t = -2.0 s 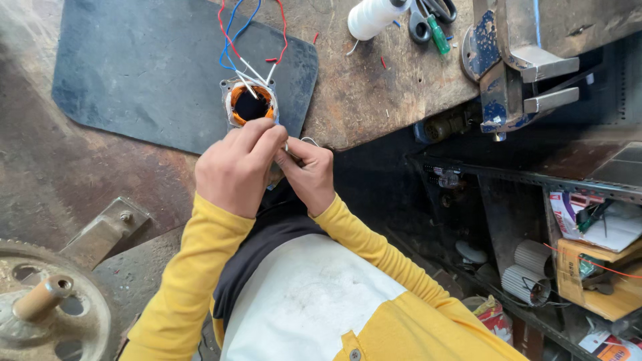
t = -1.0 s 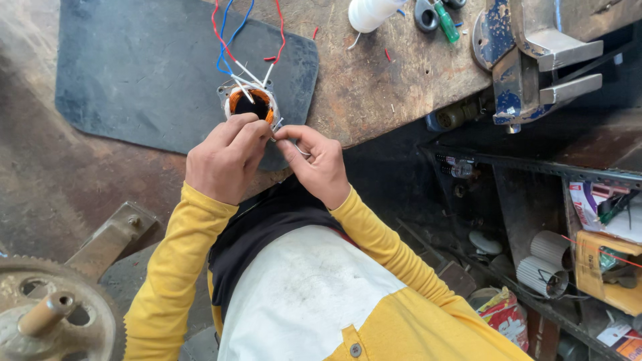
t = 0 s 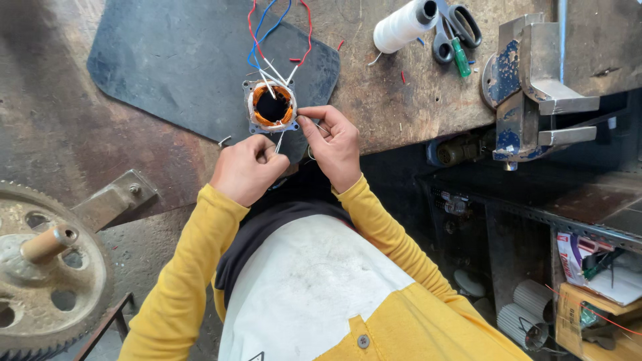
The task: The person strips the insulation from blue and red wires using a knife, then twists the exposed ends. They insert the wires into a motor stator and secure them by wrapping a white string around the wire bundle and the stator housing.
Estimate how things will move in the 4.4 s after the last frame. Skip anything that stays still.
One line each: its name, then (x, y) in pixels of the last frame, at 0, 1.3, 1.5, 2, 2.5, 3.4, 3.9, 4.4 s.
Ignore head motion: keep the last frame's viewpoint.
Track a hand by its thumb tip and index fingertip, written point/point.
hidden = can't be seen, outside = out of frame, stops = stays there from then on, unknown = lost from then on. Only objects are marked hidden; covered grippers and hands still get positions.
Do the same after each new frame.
motor stator with red and blue wires: (271, 106) (262, 101) (244, 103) (244, 103) (244, 103) (244, 103) (242, 110) (238, 107)
length of white string: (280, 142) (364, 176) (356, 185) (410, 229) (343, 221) (299, 118) (300, 102) (294, 112)
left hand: (278, 158)/(268, 160) (307, 153)/(300, 116) (448, 256)/(435, 207) (420, 265)/(396, 268) (397, 294)/(396, 265) (266, 156)/(252, 146) (276, 151)/(269, 122) (271, 140)/(267, 123)
right hand: (300, 120)/(299, 112) (445, 224)/(443, 217) (444, 236)/(438, 229) (596, 178)/(592, 173) (420, 305)/(407, 270) (314, 93)/(321, 85) (289, 105)/(283, 90) (290, 113)/(277, 101)

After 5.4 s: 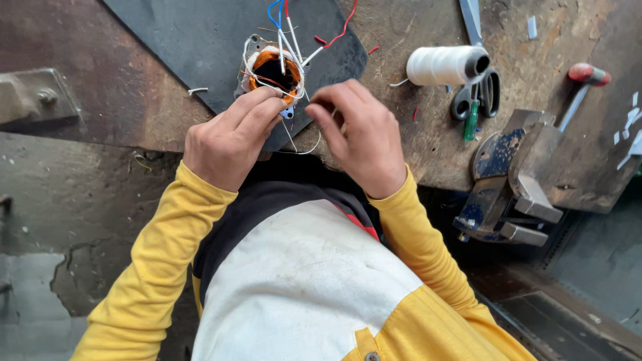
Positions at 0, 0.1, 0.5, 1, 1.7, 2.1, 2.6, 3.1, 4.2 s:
motor stator with red and blue wires: (272, 76) (275, 74) (259, 77) (257, 80) (255, 69) (259, 73) (259, 75) (260, 77) (255, 62)
length of white string: (301, 150) (296, 149) (313, 122) (316, 155) (293, 139) (291, 121) (293, 136) (308, 141) (284, 87)
left hand: (279, 116)/(279, 96) (277, 116)/(282, 97) (272, 115)/(270, 107) (265, 116)/(261, 106) (270, 101)/(256, 90) (270, 102)/(260, 96) (271, 110)/(267, 90) (270, 111)/(268, 94) (249, 97)/(255, 78)
right hand: (311, 109)/(314, 100) (296, 122)/(305, 117) (365, 201)/(370, 212) (380, 241)/(381, 231) (275, 100)/(273, 92) (292, 132)/(296, 113) (303, 162)/(299, 173) (315, 81)/(305, 91) (274, 104)/(267, 67)

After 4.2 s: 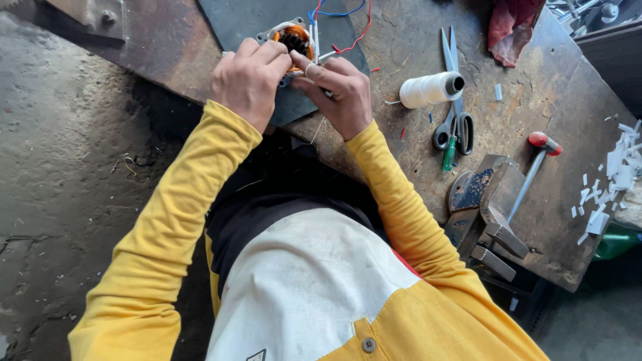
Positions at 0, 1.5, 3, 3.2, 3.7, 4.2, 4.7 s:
motor stator with red and blue wires: (291, 47) (287, 45) (280, 34) (281, 36) (282, 51) (279, 50) (281, 45)
length of white string: (309, 68) (300, 100) (397, 247) (386, 209) (334, 44) (317, 57) (305, 62)
left hand: (280, 71)/(288, 58) (282, 71)/(290, 60) (270, 68)/(278, 51) (274, 69)/(282, 48) (274, 78)/(279, 62) (276, 70)/(269, 65) (270, 69)/(279, 60)
right hand: (297, 81)/(301, 48) (304, 106)/(292, 78) outside (544, 275)/(546, 275) (326, 46)/(323, 24) (310, 64)/(306, 39) (303, 66)/(292, 41)

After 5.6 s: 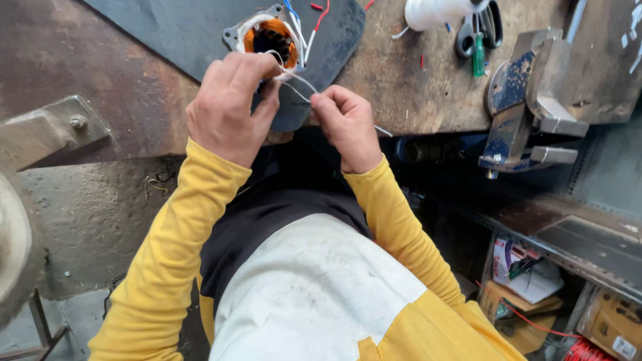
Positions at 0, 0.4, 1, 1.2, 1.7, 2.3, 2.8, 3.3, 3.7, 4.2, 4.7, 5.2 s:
motor stator with red and blue wires: (267, 43) (265, 49) (278, 35) (277, 34) (274, 41) (282, 45) (280, 35) (267, 31) (268, 30) (275, 38) (279, 35) (273, 27)
length of white string: (304, 88) (353, 144) (308, 93) (309, 94) (314, 79) (368, 141) (335, 115) (317, 96) (315, 95) (289, 66) (297, 60) (297, 61)
left hand: (274, 83)/(272, 70) (274, 87)/(277, 79) (282, 75)/(283, 68) (286, 72)/(285, 68) (279, 75)/(281, 73) (284, 85)/(287, 80) (281, 78)/(283, 72) (273, 78)/(276, 65) (275, 81)/(277, 68) (278, 77)/(274, 68) (278, 75)/(281, 63) (287, 71)/(283, 50)
right hand: (317, 100)/(317, 115) (456, 219)/(457, 228) (318, 128)/(327, 113) (333, 136)/(330, 126) (326, 106)/(331, 95) (431, 211)/(432, 213) (303, 82)/(301, 57) (295, 68)/(288, 58) (303, 66)/(298, 44) (297, 71)/(304, 62) (301, 70)/(306, 60) (296, 70)/(305, 68)

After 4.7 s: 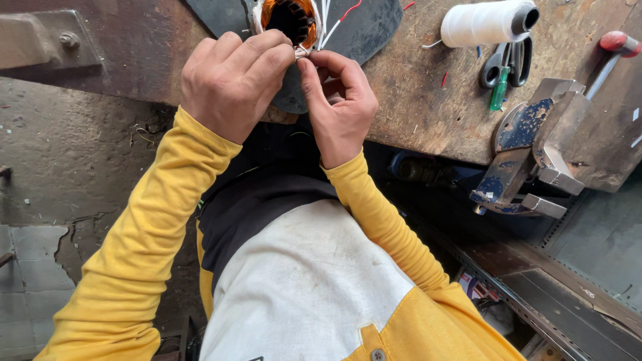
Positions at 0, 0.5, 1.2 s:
motor stator with red and blue wires: (288, 22) (283, 11) (280, 11)
left hand: (277, 64)/(283, 52) (287, 62)/(287, 40) (281, 62)/(294, 38)

